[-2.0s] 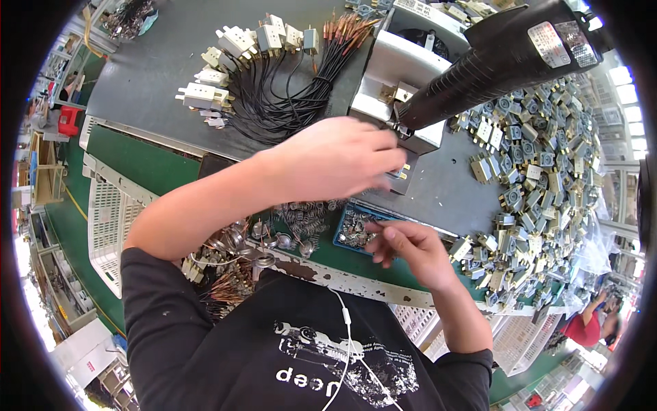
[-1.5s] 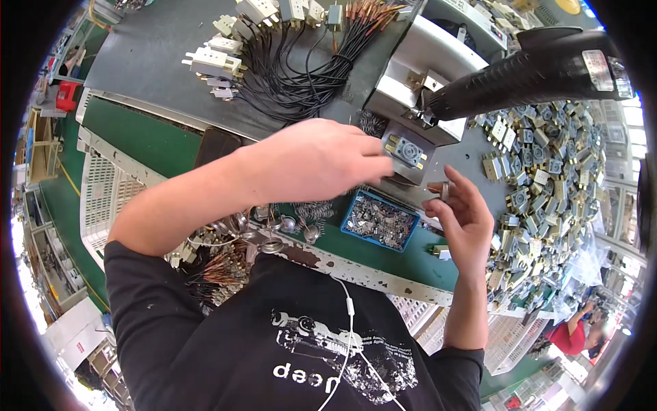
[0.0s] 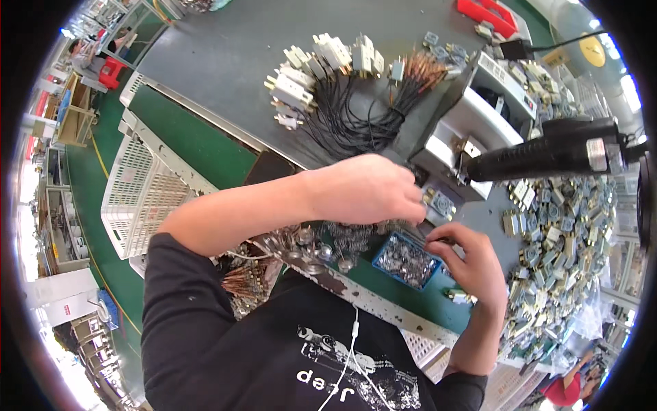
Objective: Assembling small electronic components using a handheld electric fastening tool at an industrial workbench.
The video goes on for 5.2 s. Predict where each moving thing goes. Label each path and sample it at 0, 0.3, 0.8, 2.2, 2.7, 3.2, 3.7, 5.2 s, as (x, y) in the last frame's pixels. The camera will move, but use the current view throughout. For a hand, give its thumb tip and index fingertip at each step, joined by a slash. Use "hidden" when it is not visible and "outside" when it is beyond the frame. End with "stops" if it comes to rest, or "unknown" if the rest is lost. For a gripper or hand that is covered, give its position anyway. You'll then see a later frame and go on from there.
black electric screwdriver: (549, 154) (549, 154) (549, 154) (573, 221) (562, 176) (560, 174) (552, 174) (540, 204)
metal sensor disc with black capillary lead: (432, 241) (458, 227) (438, 235) (445, 202) stops
left hand: (403, 222)/(412, 218) (419, 223)/(422, 211) (412, 237)/(406, 214) (427, 205)/(432, 189) stops
right hand: (448, 223)/(443, 216) (447, 231)/(461, 207) (428, 246)/(432, 217) (627, 212)/(611, 152) (571, 144)/(624, 145) (562, 125)/(617, 138) (552, 124)/(602, 127) (538, 172)/(601, 158)

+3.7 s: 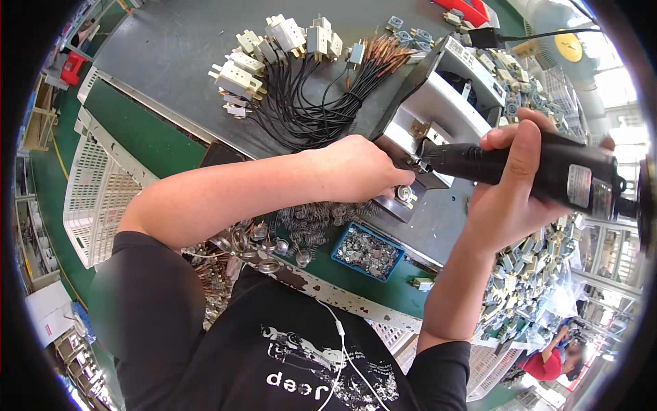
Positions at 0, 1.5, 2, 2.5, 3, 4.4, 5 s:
black electric screwdriver: (526, 170) (512, 198) (505, 205) (508, 231) (534, 203) (529, 138) (522, 191)
left hand: (387, 195)/(391, 182) (385, 195)/(392, 179) (388, 195)/(396, 180) (392, 204)/(408, 203) (359, 255)/(359, 252) (388, 195)/(387, 185) (382, 196)/(383, 190)
right hand: (529, 118)/(582, 126) (510, 167)/(577, 155) (496, 172)/(573, 159) (547, 207)/(536, 172) (573, 186)/(568, 160) (509, 102)/(576, 78) (516, 154)/(572, 145)

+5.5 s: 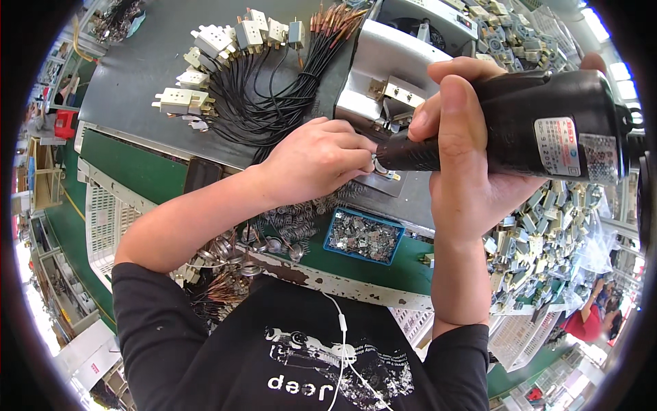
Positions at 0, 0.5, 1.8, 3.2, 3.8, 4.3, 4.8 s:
black electric screwdriver: (505, 130) (471, 78) (558, 130) (533, 84) stops
grey thermostat switch body: (382, 167) (382, 167) (379, 182) hidden hidden hidden hidden
metal sensor disc with black capillary lead: (381, 163) (381, 163) (371, 181) hidden hidden hidden hidden
grey thermostat switch body: hidden hidden hidden (450, 199) (386, 170) (383, 161) (383, 163)
left hand: (358, 172)/(360, 167) (363, 170)/(361, 159) (363, 193)/(384, 178) (298, 125)/(309, 110) (312, 127)/(311, 113) (296, 129)/(301, 111) (284, 133)/(282, 119)
right hand: (437, 73)/(566, 46) (396, 57)/outside (543, 89)/(585, 73) (447, 210)/(459, 210) (398, 189)/(398, 171) (395, 177)/(394, 163) (276, 250)/(284, 243)

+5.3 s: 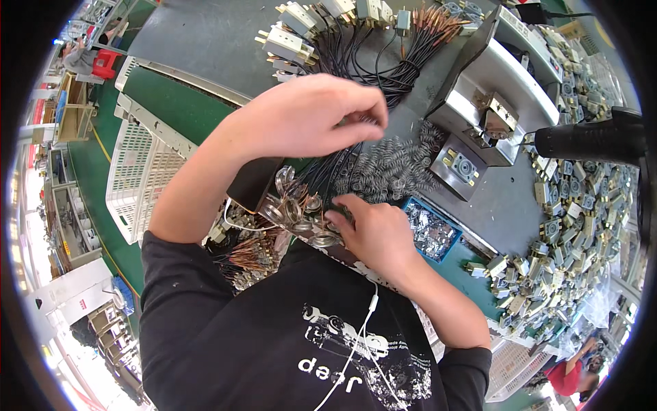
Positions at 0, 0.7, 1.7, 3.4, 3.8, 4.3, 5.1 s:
metal sensor disc with black capillary lead: hidden hidden (456, 205) (476, 215) (471, 208) (480, 231) (472, 202)
left hand: (373, 136)/(374, 122) (320, 161)/(333, 158) (403, 111)/(402, 99) (434, 193)/(447, 187) (442, 190)/(439, 174) (435, 201)/(437, 190) (440, 198)/(433, 180)
right hand: (333, 215)/(344, 207) (357, 203)/(348, 191) (455, 214)/(456, 190) (472, 217)/(467, 197) (478, 209)/(457, 188) (464, 235)/(468, 208) (470, 214)/(481, 185)

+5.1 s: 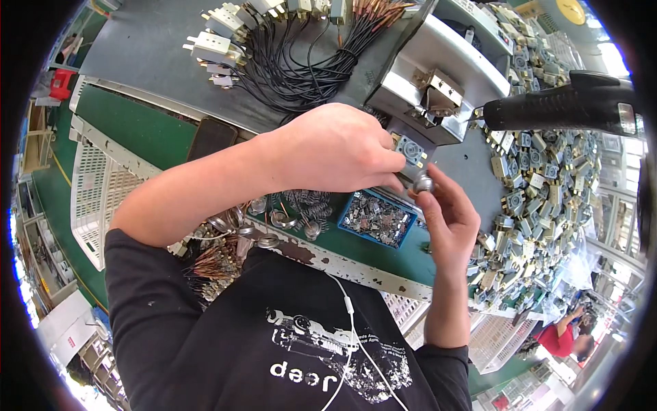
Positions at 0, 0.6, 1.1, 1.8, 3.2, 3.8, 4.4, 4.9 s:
black electric screwdriver: (562, 107) (562, 107) (562, 107) (566, 131) (550, 105) (549, 163) (532, 157) (524, 156)
metal sensor disc with black capillary lead: (423, 184) (403, 202) (413, 150) stops
left hand: (387, 184)/(377, 167) (375, 204)/(411, 190) (392, 156)/(407, 140) (391, 157)/(405, 141) (396, 158)/(409, 144) (393, 155)/(409, 141) (390, 155)/(403, 140) (390, 155)/(403, 141)
right hand: (422, 196)/(431, 165) (428, 199)/(430, 170) (577, 183)/(617, 177) unknown

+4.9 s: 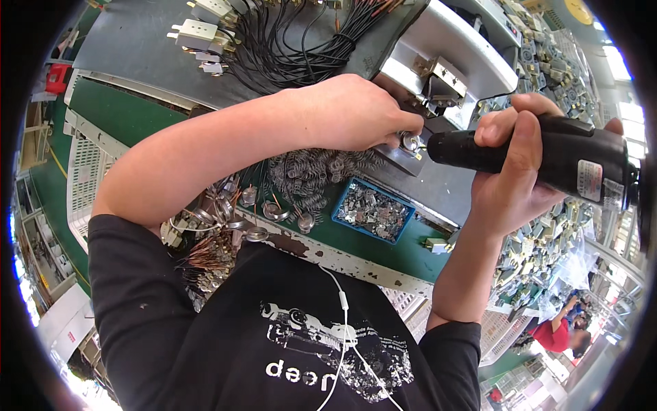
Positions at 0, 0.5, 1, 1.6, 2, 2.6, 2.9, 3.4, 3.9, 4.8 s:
black electric screwdriver: (532, 154) (550, 180) (570, 141) (557, 111) (563, 115) (561, 118) (557, 87) (561, 63) (557, 129) (548, 144)
left hand: (388, 146)/(402, 131) (383, 199)/(389, 196) (364, 213)/(366, 208) (372, 216)/(379, 209) (377, 210)/(383, 209) (369, 208)/(384, 211) (368, 201)/(380, 201) (386, 148)/(384, 136) (382, 146)/(387, 139) (385, 147)/(390, 135)
right hand: (526, 113)/(609, 116) (585, 153)/(582, 107) (613, 117)/(618, 110) unknown

